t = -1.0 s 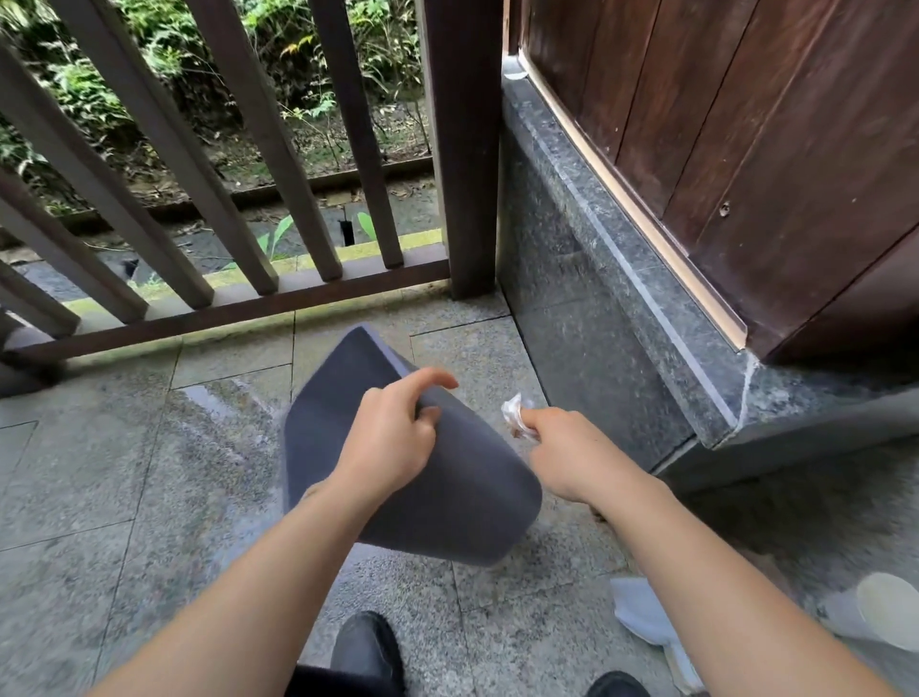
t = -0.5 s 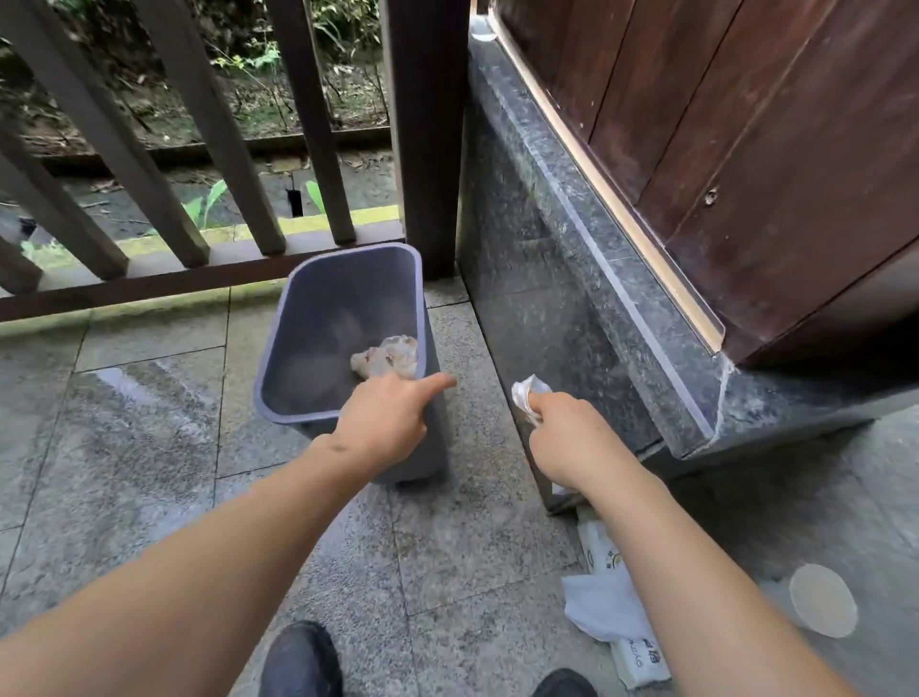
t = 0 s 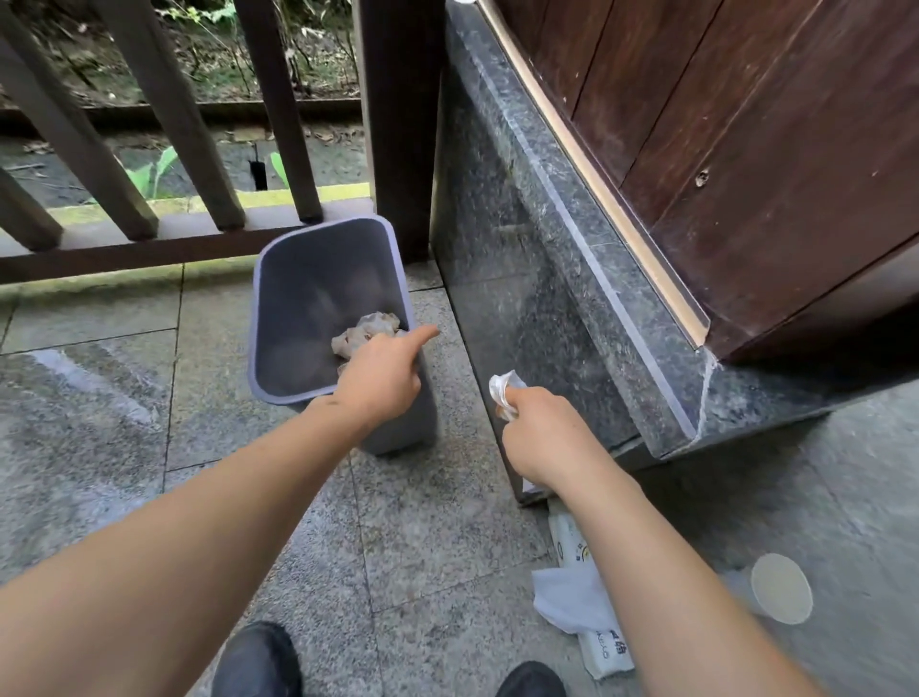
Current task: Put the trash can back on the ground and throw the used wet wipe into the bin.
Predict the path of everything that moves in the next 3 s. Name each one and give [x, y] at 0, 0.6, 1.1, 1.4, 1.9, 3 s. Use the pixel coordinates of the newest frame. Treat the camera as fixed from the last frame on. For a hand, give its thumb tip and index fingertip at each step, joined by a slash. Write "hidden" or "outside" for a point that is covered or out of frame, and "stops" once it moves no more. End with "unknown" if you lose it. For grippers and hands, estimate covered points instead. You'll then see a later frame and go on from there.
gray plastic trash can: [342, 331] [378, 339] [385, 335] [377, 340] [372, 351] [352, 368]
crumpled white wet wipe: [505, 392] [505, 389] [505, 392] [508, 393] [477, 370] hidden
left hand: [409, 360]/[438, 317] [461, 402]/[453, 327] [470, 383]/[464, 329] [470, 383]/[464, 335] [443, 363]/[436, 367] [303, 411]/[297, 368]
right hand: [526, 423]/[503, 384] [523, 415]/[501, 382] [522, 418]/[503, 393] [525, 414]/[510, 392] [497, 396]/[476, 370] [378, 415]/[386, 371]

